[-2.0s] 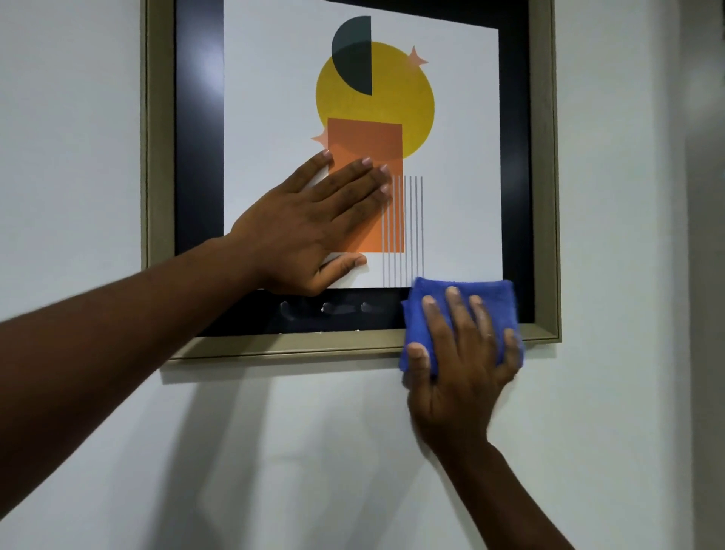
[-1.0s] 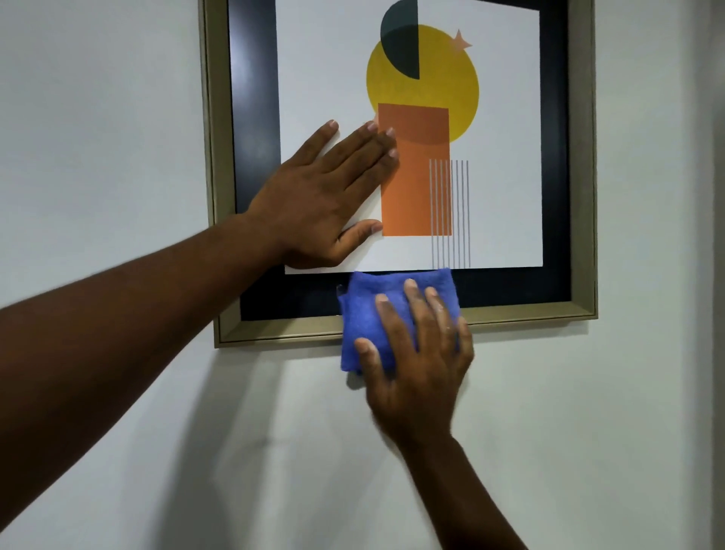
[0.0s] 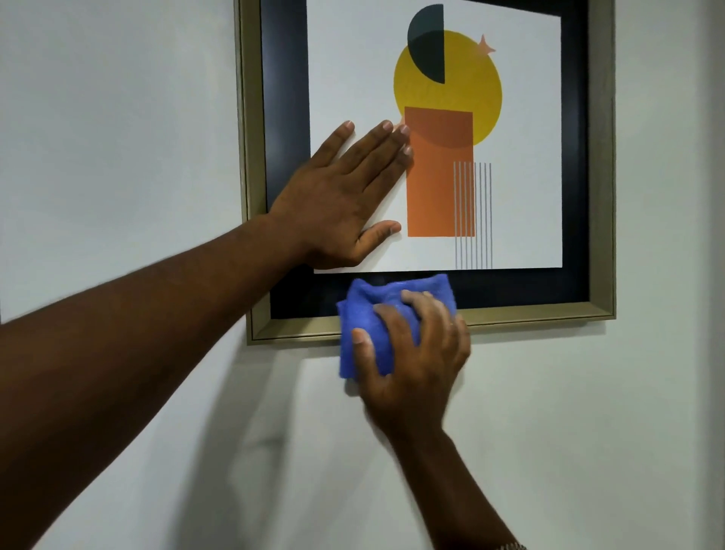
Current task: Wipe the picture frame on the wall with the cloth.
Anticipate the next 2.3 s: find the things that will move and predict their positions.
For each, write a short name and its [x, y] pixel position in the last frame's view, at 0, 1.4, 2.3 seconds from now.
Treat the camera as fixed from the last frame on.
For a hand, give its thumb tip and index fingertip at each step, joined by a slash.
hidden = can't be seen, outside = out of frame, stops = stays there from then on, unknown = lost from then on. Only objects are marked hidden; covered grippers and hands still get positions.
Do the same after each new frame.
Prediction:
folded blue cloth: [397, 323] [495, 306] [475, 371]
left hand: [397, 221]/[404, 143] [389, 207]/[404, 144] [484, 404]/[417, 365]
right hand: [378, 323]/[396, 308] [452, 303]/[467, 277] [491, 366]/[528, 292]

